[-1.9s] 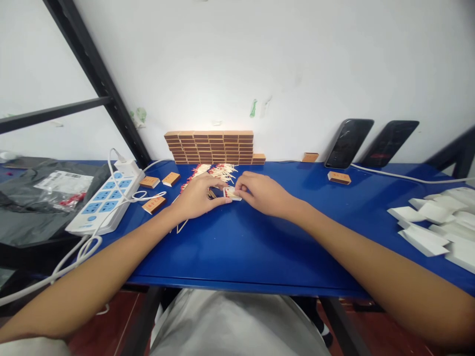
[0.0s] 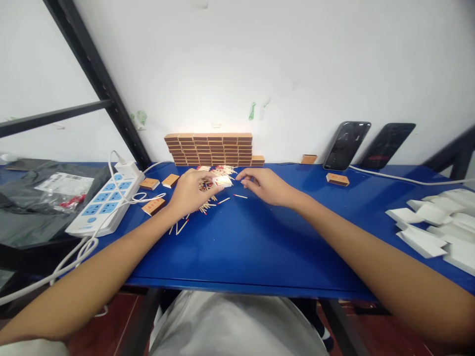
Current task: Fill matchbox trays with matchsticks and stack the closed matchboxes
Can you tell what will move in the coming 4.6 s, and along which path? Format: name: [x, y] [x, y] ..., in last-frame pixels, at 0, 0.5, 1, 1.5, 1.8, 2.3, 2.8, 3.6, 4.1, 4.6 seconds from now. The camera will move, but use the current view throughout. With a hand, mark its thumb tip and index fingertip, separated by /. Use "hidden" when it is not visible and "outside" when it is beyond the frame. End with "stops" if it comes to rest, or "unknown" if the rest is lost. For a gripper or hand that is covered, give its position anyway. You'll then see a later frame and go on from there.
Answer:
white matchbox tray with matches: [223, 182] [222, 180] [222, 181] [224, 181] [224, 184] [223, 180] [217, 175] [211, 168] [221, 177] [228, 191]
red-tipped matchstick: hidden [237, 193] [236, 190] [237, 192] [238, 182] [231, 181] hidden hidden hidden hidden
left hand: [223, 188]/[217, 179] [223, 187]/[215, 179] [223, 187]/[216, 180] [222, 187]/[216, 178] [224, 190]/[217, 183] [223, 185]/[216, 178] [218, 179]/[210, 174] [212, 173]/[206, 169] [222, 183]/[215, 177] [228, 198]/[224, 187]
right hand: [245, 182]/[237, 182] [243, 191]/[243, 194] [240, 196]/[244, 198] [243, 191]/[244, 193] [243, 182]/[244, 183] [235, 184]/[234, 185] [232, 186]/[232, 189] [218, 195]/[221, 200] [247, 207]/[253, 213] [249, 196]/[251, 200]

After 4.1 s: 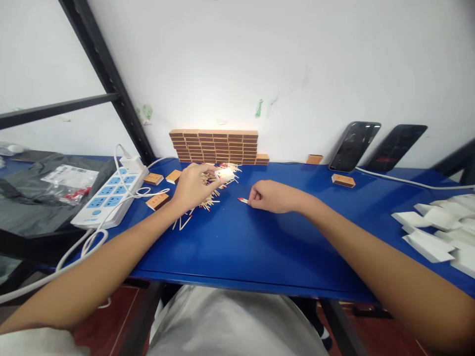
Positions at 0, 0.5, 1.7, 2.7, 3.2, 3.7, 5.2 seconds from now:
white matchbox tray with matches: [225, 174] [232, 188] [238, 194] [215, 164] [225, 177] [235, 190] [224, 174]
small bunch of matchsticks: [244, 202] [247, 200] [240, 186] hidden hidden hidden hidden
left hand: [227, 180]/[219, 174] [232, 195]/[228, 184] [236, 201]/[234, 190] [214, 169]/[209, 165] [225, 182]/[220, 174] [235, 197]/[233, 185] [224, 180]/[218, 173]
right hand: [250, 205]/[256, 211] [253, 194]/[254, 198] [243, 187]/[245, 192] [218, 190]/[222, 195] [246, 192]/[246, 198] [242, 187]/[241, 187] [244, 200]/[246, 202]

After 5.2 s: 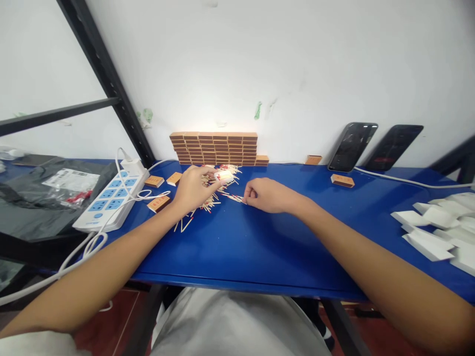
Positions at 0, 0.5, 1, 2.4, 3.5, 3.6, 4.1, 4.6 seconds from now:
red-tipped matchstick: [237, 199] [237, 201] [240, 204] [244, 208] [235, 216] [235, 218] [236, 219] [241, 210]
right hand: [245, 201]/[247, 204] [244, 200]/[247, 202] [254, 203]/[252, 206] [240, 193]/[245, 195] [244, 216]/[238, 218] [245, 216]/[241, 218] [243, 218]/[244, 220] [247, 213]/[249, 211]

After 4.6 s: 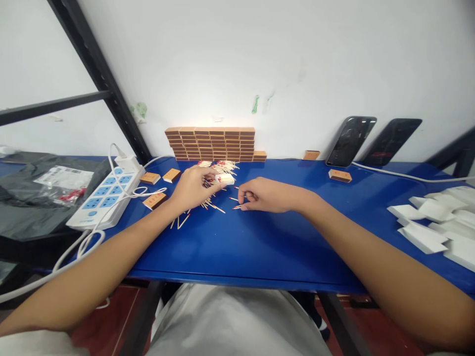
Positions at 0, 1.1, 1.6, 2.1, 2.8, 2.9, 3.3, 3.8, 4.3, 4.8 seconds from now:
white matchbox tray with matches: [226, 179] [231, 191] stops
red-tipped matchstick: [237, 207] [231, 184] [231, 186] [230, 184] hidden hidden hidden hidden hidden hidden
left hand: [227, 184]/[220, 179] [231, 197]/[229, 189] [231, 196]/[231, 188] stops
right hand: [243, 209]/[245, 207] [232, 185]/[234, 187] [233, 190]/[232, 190] [231, 187]/[232, 187] [236, 186]/[235, 188] [236, 186]/[235, 188] [232, 184]/[235, 184] [236, 191]/[236, 194] [235, 189]/[237, 191] [235, 187]/[236, 189]

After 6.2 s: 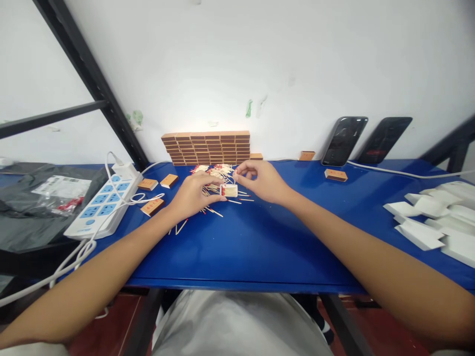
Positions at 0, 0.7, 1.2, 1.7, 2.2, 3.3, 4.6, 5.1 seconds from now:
white matchbox tray with matches: [229, 191] [229, 191] [228, 192] [229, 190] [229, 189] [226, 187] [223, 181] [230, 191]
red-tipped matchstick: [235, 202] [235, 202] [235, 202] [235, 202] [235, 202] [235, 202] [231, 201] [231, 185]
left hand: [227, 200]/[224, 186] [226, 200]/[224, 187] [225, 200]/[224, 186] [227, 197]/[225, 187] [227, 198]/[225, 186] [224, 194]/[220, 184] [222, 188]/[215, 180] [227, 198]/[224, 186]
right hand: [233, 178]/[236, 178] [239, 179]/[237, 179] [237, 184]/[236, 186] [232, 187]/[229, 189] [233, 187]/[229, 189] [250, 196]/[249, 198] [233, 204]/[237, 204] [233, 186]/[235, 188]

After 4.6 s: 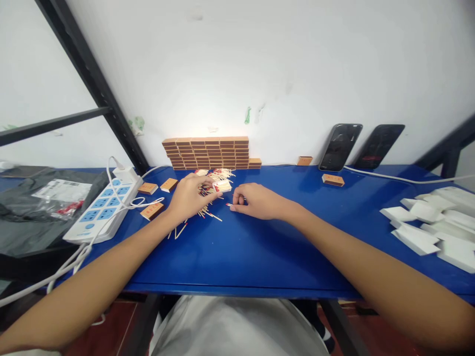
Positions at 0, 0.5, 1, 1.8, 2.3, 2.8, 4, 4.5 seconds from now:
white matchbox tray with matches: [223, 186] [229, 195] [220, 186] [220, 187] [221, 187] [219, 185] [212, 178] [214, 180]
red-tipped matchstick: [231, 206] [230, 189] hidden hidden hidden hidden hidden hidden
red-tipped matchstick: hidden hidden hidden hidden hidden hidden [216, 207] [216, 218]
left hand: [221, 193]/[215, 185] [227, 202]/[223, 191] [220, 192]/[213, 186] [221, 193]/[214, 187] [221, 194]/[214, 187] [219, 193]/[213, 185] [212, 183]/[206, 178] [215, 185]/[208, 180]
right hand: [232, 208]/[237, 209] [233, 190]/[235, 193] [239, 198]/[245, 195] [245, 191]/[233, 187] [240, 192]/[242, 194] [237, 192]/[239, 194] [222, 207]/[226, 211] [221, 215]/[225, 217]

